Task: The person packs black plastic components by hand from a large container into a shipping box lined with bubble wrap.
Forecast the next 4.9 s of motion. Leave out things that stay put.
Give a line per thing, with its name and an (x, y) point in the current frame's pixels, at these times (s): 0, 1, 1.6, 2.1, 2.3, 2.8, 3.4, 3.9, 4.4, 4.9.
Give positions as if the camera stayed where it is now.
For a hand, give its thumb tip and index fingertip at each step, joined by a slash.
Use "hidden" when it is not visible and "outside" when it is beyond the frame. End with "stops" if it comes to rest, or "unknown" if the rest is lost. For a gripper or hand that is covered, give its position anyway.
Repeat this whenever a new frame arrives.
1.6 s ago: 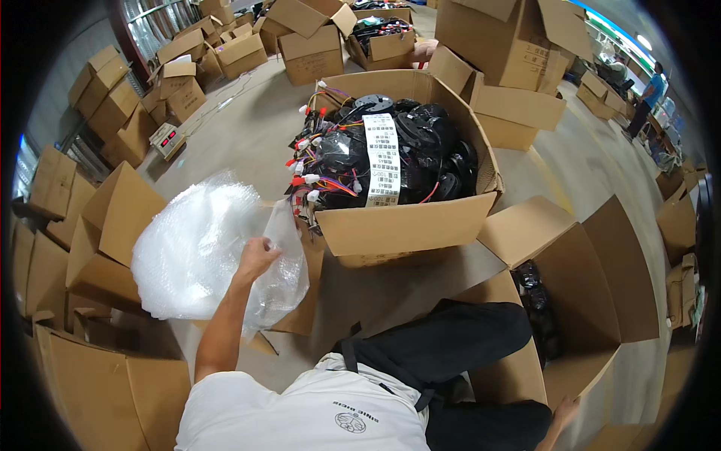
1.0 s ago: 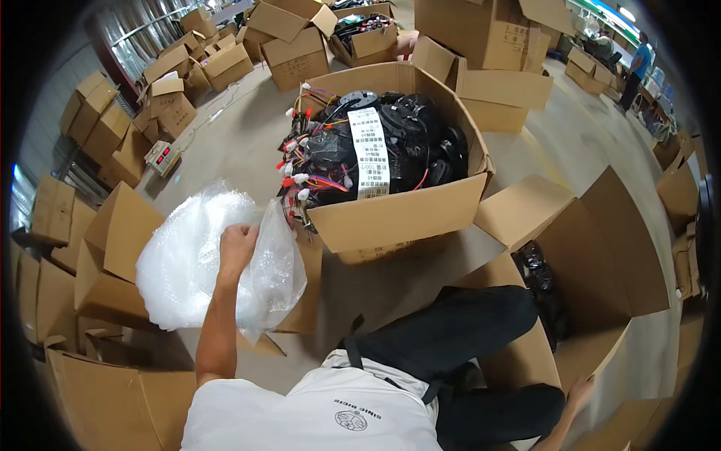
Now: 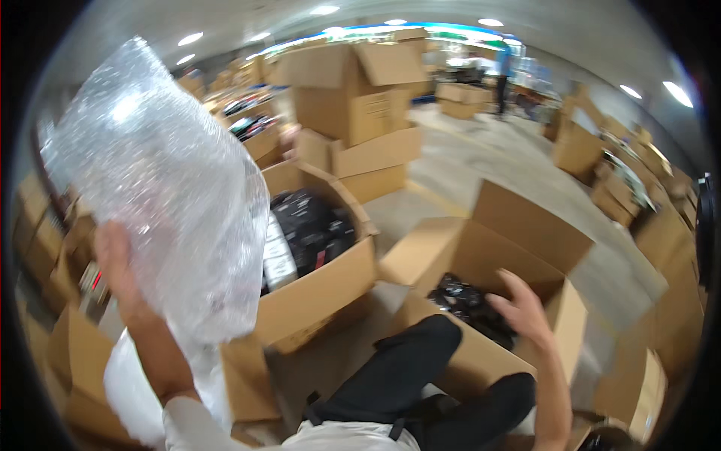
clear bubble wrap sheet: (169, 192) (501, 235) (521, 296) (501, 330) (502, 333) (503, 328) (513, 318) stops
left hand: (120, 224)/(126, 203) (418, 221)/(404, 196) (513, 267)/(515, 241) (501, 303)/(493, 299) (493, 305)/(489, 302) (485, 302)/(488, 303) (496, 287)/(492, 286) (501, 284)/(487, 285) (489, 300)/(484, 286) (490, 281)/(484, 284)
right hand: (498, 303)/(509, 275) (571, 233)/(573, 224) (559, 256)/(563, 243) (539, 289)/(541, 285) (543, 291)/(546, 287) (546, 293)/(548, 291) (558, 299)/(558, 299) (562, 302)/(561, 305) (564, 304)/(563, 308) (560, 306)/(555, 310)

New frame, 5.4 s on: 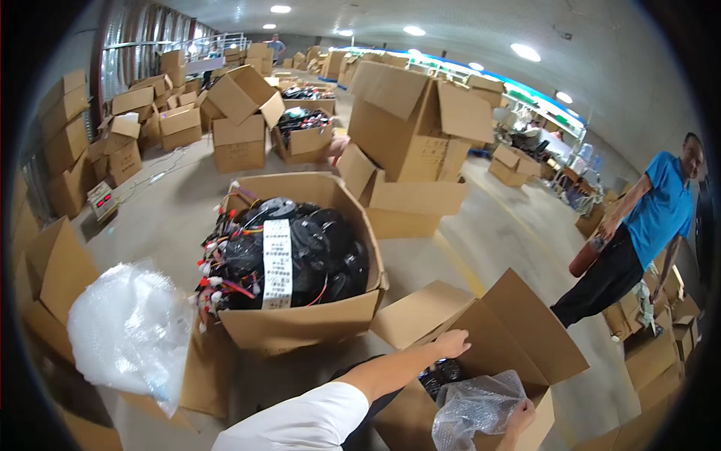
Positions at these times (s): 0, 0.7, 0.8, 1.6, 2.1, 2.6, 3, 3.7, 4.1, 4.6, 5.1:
clear bubble wrap sheet: (477, 409) (466, 411) (463, 412) (467, 414) (459, 413) (469, 410) (465, 405) (468, 406) (468, 409) (462, 407) (466, 403)
left hand: (472, 347)/(465, 342) (467, 364)/(469, 339) (468, 364)/(470, 338) (468, 243)/(450, 234) (459, 297)/(455, 300) (458, 385)/(471, 368) (446, 379)/(458, 366) (442, 378)/(451, 368) (438, 380)/(445, 371) (438, 383)/(439, 375) (441, 383)/(436, 377)
right hand: (525, 403)/(526, 401) (513, 395)/(514, 389) (509, 393)/(511, 387) (518, 405)/(518, 399) (503, 395)/(505, 389) (511, 392)/(514, 386) (507, 385)/(509, 379) (510, 385)/(512, 381) stops

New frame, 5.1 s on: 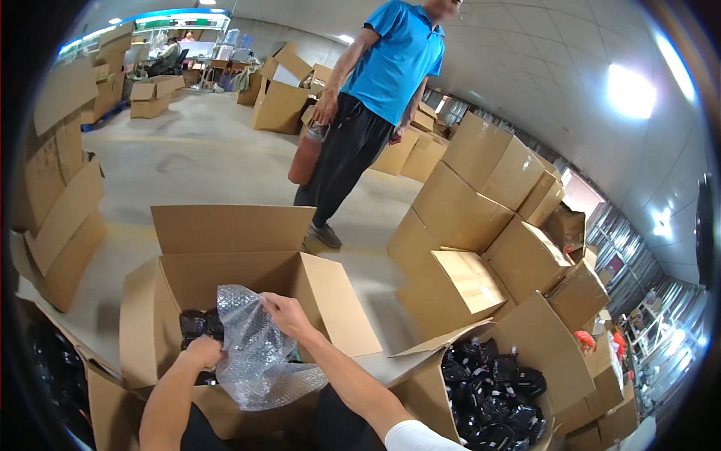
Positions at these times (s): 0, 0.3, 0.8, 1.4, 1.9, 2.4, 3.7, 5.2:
clear bubble wrap sheet: (258, 352) (264, 357) (266, 353) (255, 351) (265, 357) (263, 356) (263, 353) (221, 356)
left hand: (227, 359)/(219, 357) (230, 360)/(221, 359) (228, 356)/(220, 356) (233, 361)/(225, 361) (232, 359)/(222, 357) (231, 357)/(221, 355) (233, 359)/(222, 358) (229, 355)/(230, 347)
right hand: (265, 304)/(263, 299) (269, 307)/(267, 302) (269, 301)/(266, 297) (271, 308)/(265, 304) (269, 308)/(267, 305) (268, 306)/(266, 303) (270, 306)/(267, 300) (350, 371)/(341, 370)

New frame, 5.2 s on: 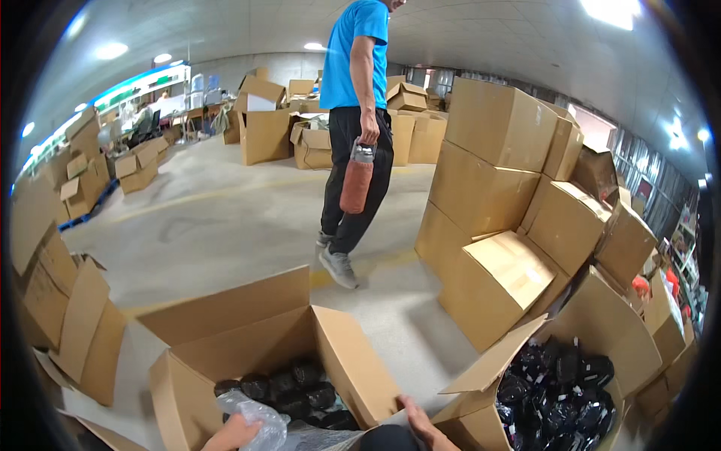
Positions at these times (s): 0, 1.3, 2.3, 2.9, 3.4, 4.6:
clear bubble wrap sheet: (257, 424) (279, 424) (308, 425) outside outside (251, 394)
left hand: (265, 422)/(265, 412) (284, 418)/(284, 412) (318, 445)/(324, 430) outside/(277, 418) (393, 441)/(394, 406) (130, 302)/(111, 283)
right hand: (402, 405)/(394, 403) (404, 432)/(394, 436) outside/(351, 421) outside/(595, 433) (633, 423)/(630, 411) (337, 267)/(343, 273)

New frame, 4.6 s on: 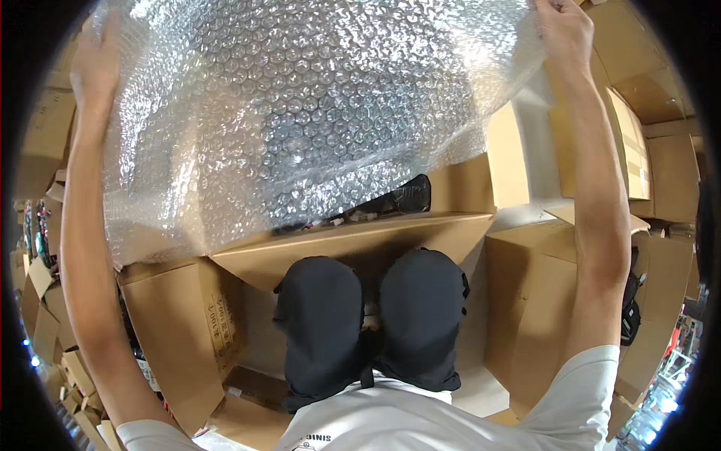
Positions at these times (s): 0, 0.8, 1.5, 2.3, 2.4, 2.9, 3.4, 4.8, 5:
clear bubble wrap sheet: (310, 118) (341, 162) (346, 161) (320, 128) stops
left hand: (124, 16)/(102, 20) (283, 174)/(280, 143) (296, 214)/(303, 173) (311, 225)/(317, 201) (312, 223)/(315, 201) (287, 206)/(287, 186) (276, 201)/(273, 184) (286, 217)/(285, 196) (267, 222)/(267, 202)
right hand: outside (408, 98)/(406, 100) (406, 186)/(389, 143) (630, 294)/(640, 273) (639, 336)/(641, 332) (595, 366)/(600, 363) (621, 333)/(625, 332) (545, 358)/(552, 348) (547, 352)/(552, 347)

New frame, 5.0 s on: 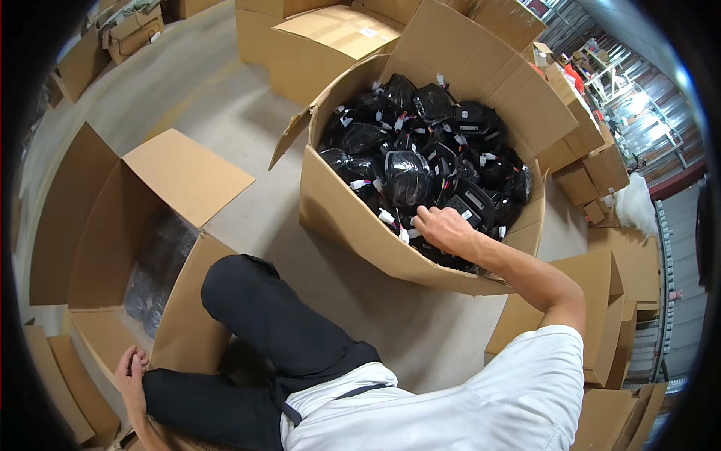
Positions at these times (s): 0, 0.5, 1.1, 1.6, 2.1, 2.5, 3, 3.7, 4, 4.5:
bunch of black plastic components with white connectors: (442, 203) (439, 199) (426, 192) (466, 196) (139, 210) (117, 300) (104, 324) (98, 321) (103, 317) (114, 325)
black plastic component in film: hidden hidden hidden hidden hidden hidden hidden (91, 259) (80, 232) (112, 218)
left hand: (135, 356)/(135, 347) (133, 353)/(132, 344) (134, 353)/(132, 344) (135, 346)/(133, 337) (177, 218)/(125, 143) (101, 257)/(90, 250) (94, 291)/(91, 291) (75, 303)/(79, 295) (78, 296)/(82, 292) (98, 294)/(101, 294)
right hand: (428, 232)/(425, 223) (419, 240)/(402, 212) (397, 240)/(398, 228) (481, 141)/(483, 135) (149, 195)/(128, 184) (82, 306)/(80, 274) (75, 327)/(52, 300) (90, 250)/(99, 260) (80, 211)/(82, 217) (107, 199)/(113, 203)

